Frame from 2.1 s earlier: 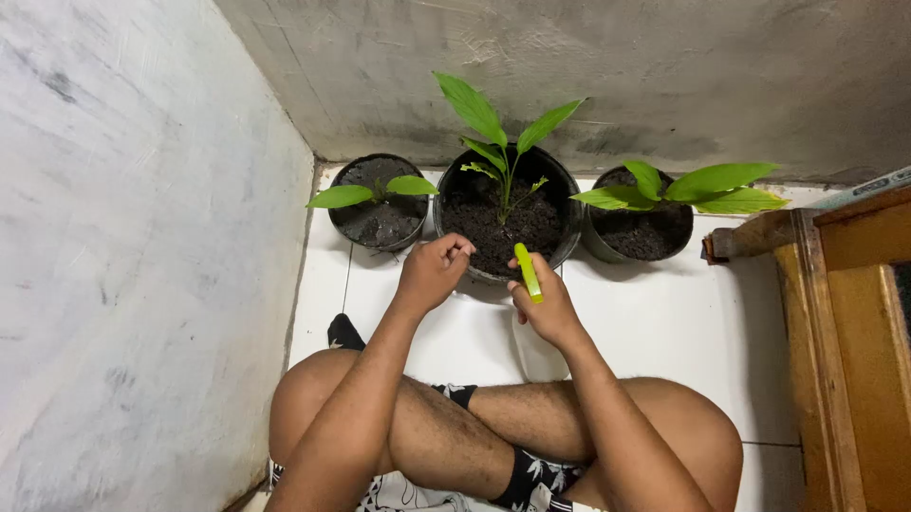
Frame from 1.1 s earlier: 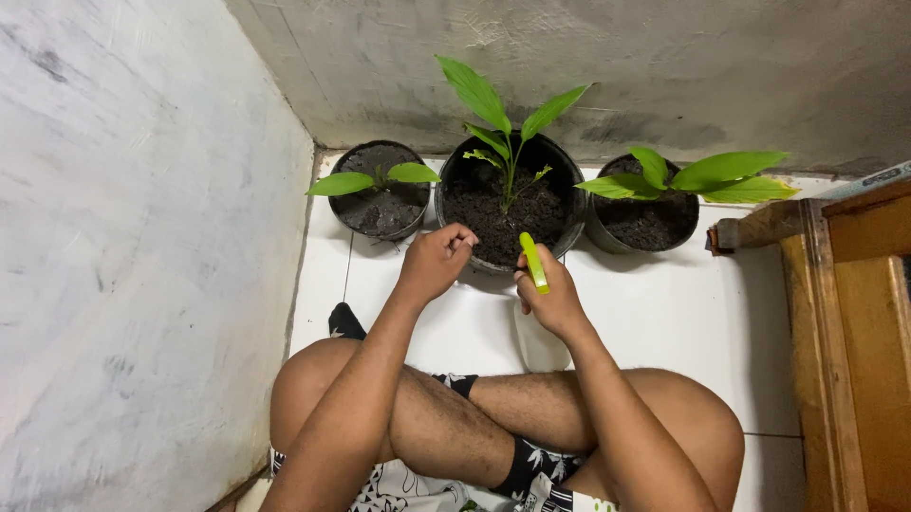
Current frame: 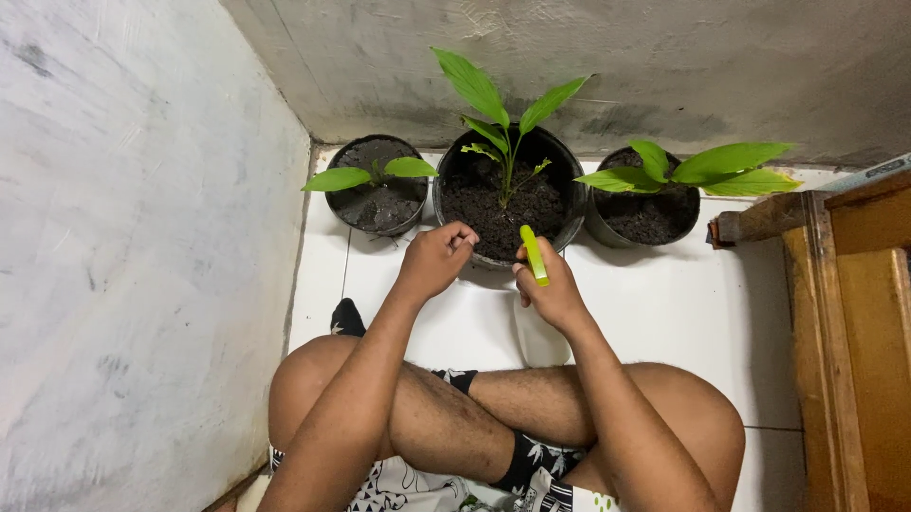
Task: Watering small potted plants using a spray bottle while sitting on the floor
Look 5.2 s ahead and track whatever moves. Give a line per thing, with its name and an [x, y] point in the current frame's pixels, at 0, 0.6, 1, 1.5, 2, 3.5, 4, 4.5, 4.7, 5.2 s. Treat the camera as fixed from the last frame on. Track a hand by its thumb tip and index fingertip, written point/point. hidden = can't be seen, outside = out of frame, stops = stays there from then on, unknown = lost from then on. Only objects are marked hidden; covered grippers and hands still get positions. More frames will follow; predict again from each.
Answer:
translucent spray bottle with lime green nozzle: [538, 294] [538, 294] [538, 295] [537, 294] [537, 295] [538, 296] [537, 295] [556, 303] [556, 308] [551, 310]
right hand: [516, 270]/[516, 258] [515, 268]/[515, 255] [516, 270]/[516, 259] [515, 268]/[513, 254] [514, 268]/[515, 255] [515, 267]/[520, 253] [514, 269]/[515, 258] [545, 253]/[544, 245] [539, 255]/[538, 246] [526, 258]/[526, 255]

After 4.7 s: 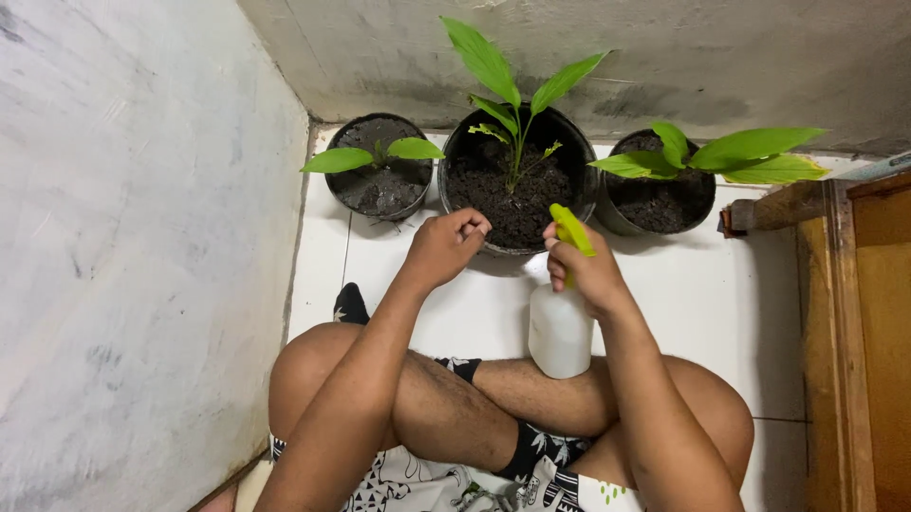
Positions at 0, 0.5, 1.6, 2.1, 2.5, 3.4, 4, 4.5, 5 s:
translucent spray bottle with lime green nozzle: [562, 299] [557, 300] [559, 280] [536, 288] [534, 289] [540, 301] [528, 309] [528, 322] [524, 323]
left hand: [480, 235]/[485, 235] [481, 234]/[485, 232] [481, 233]/[484, 230] [480, 236]/[485, 233] [477, 233]/[484, 232] [464, 262]/[464, 259] [463, 305]/[454, 303] [499, 350]/[489, 341] [447, 337]/[455, 321]
right hand: [546, 243]/[545, 234] [532, 246]/[532, 243] [552, 241]/[550, 230] [524, 251]/[522, 242] [517, 253]/[517, 244] [522, 284]/[530, 271] [515, 317]/[544, 277] [529, 345]/[573, 288] [566, 380]/[582, 320]

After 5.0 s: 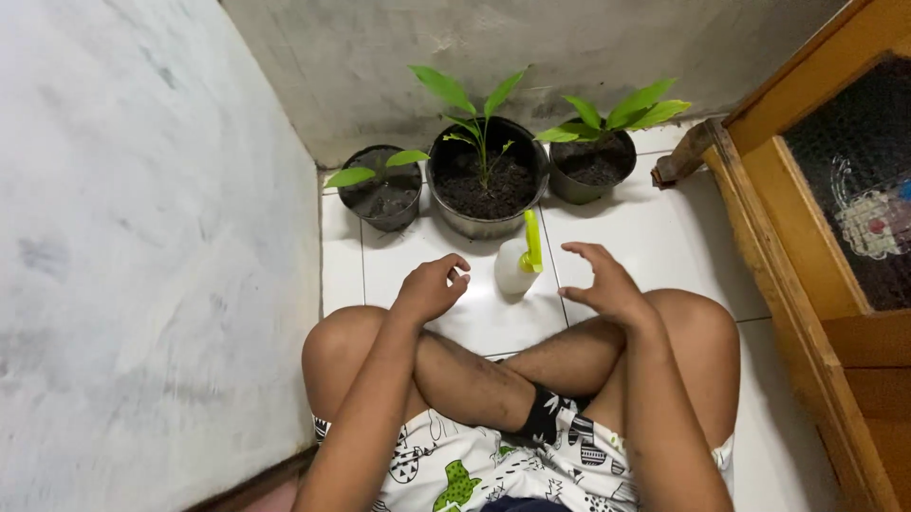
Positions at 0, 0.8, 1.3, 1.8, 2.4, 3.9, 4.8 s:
translucent spray bottle with lime green nozzle: [520, 259] [525, 256] [476, 270] [451, 254] [448, 255] [453, 261] [456, 264]
left hand: [463, 281]/[466, 272] [530, 279]/[519, 229] [492, 252]/[479, 232] [468, 228]/[466, 216] [471, 238]/[470, 218] [469, 235]/[471, 225] [474, 240]/[477, 234]
right hand: [563, 293]/[563, 244] [550, 245]/[546, 238] [557, 246]/[552, 238] [540, 247]/[534, 239] [543, 244]/[536, 237] stops

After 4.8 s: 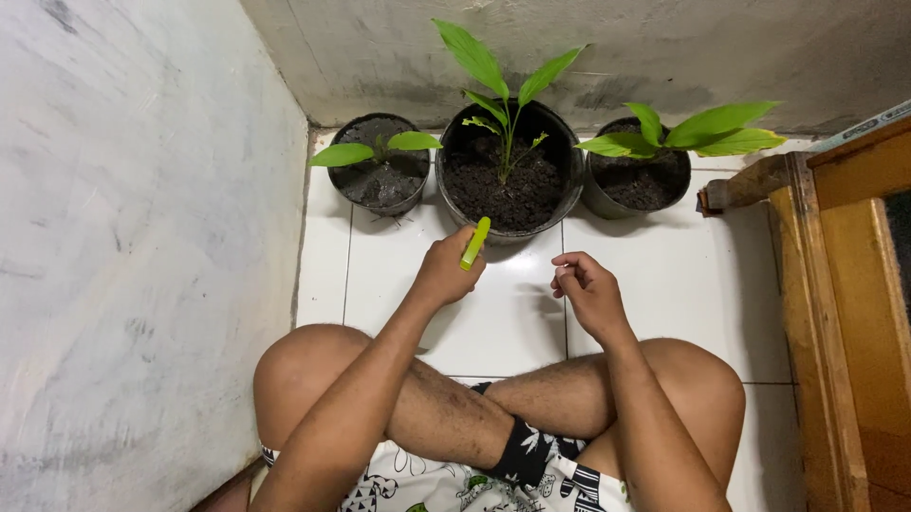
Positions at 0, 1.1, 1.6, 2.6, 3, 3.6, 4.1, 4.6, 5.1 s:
translucent spray bottle with lime green nozzle: [451, 283] [450, 281] [449, 278] [455, 278] [455, 274] [468, 263] [473, 274] [421, 291] [391, 266]
left hand: [477, 260]/[482, 251] [477, 258]/[481, 251] [478, 251]/[480, 238] [489, 255]/[488, 236] [481, 252]/[483, 242] [493, 259]/[491, 228] [488, 276]/[486, 240] [433, 272]/[424, 241] [404, 227]/[403, 213]
right hand: [561, 273]/[553, 263] [560, 273]/[552, 263] [561, 272]/[553, 263] [560, 271]/[552, 263] [563, 273]/[555, 265] [566, 271]/[557, 261] [562, 274]/[555, 262] [535, 292]/[526, 282] [542, 283]/[533, 276]

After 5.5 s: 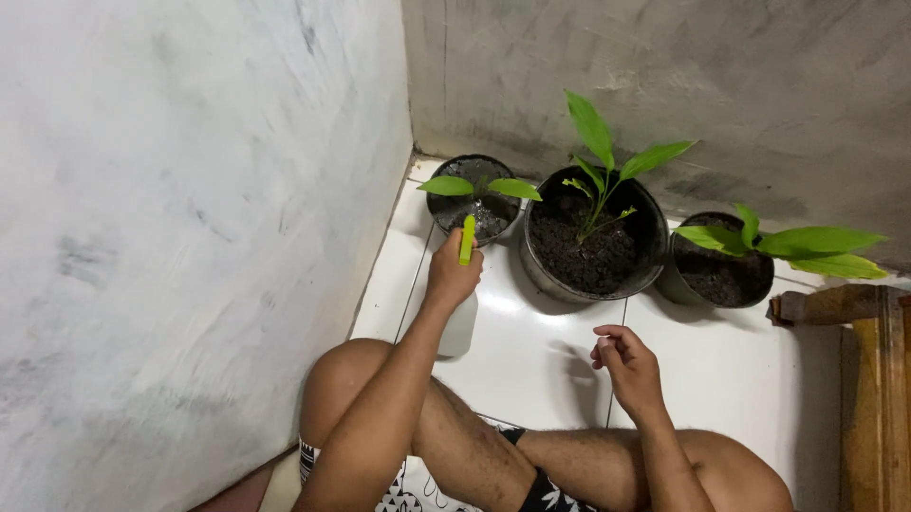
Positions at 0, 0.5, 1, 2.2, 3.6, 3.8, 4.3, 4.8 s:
translucent spray bottle with lime green nozzle: [460, 289] [457, 290] [455, 292] [494, 313] [529, 315] stops
left hand: [474, 253]/[476, 246] [472, 256]/[475, 249] [470, 260]/[473, 252] [518, 301]/[527, 283] [556, 299]/[564, 286] [556, 302]/[562, 293] stops
right hand: [604, 343]/[595, 333] [610, 343]/[601, 334] [613, 344]/[604, 335] [616, 335]/[610, 325] stops

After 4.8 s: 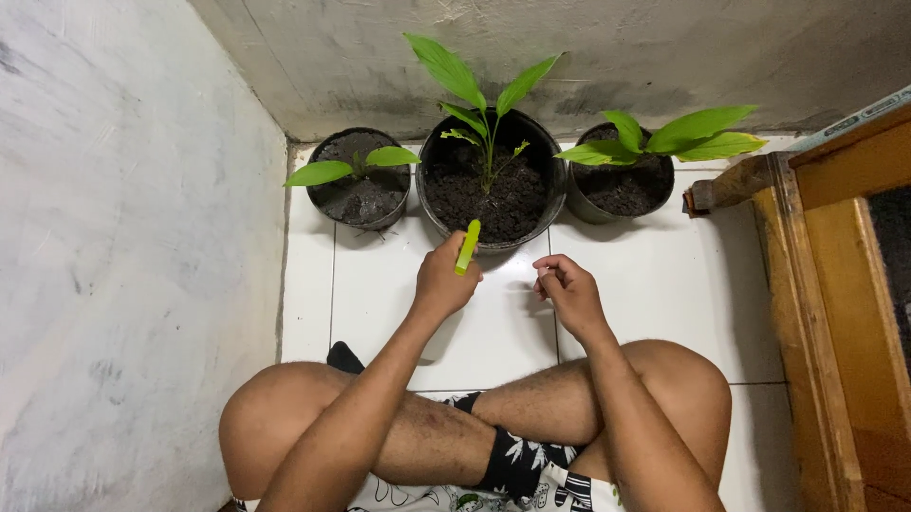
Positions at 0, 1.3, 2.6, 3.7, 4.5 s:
translucent spray bottle with lime green nozzle: [450, 289] [464, 297] [467, 297] [542, 304] [560, 307]
left hand: [470, 267]/[475, 254] [483, 295]/[478, 264] [418, 301]/[430, 291] [416, 275]/[431, 260] [427, 284]/[434, 256]
right hand: [542, 272]/[535, 266] [546, 280]/[538, 274] [448, 293]/[468, 251] [524, 269]/[515, 255] [568, 255]/[573, 244]

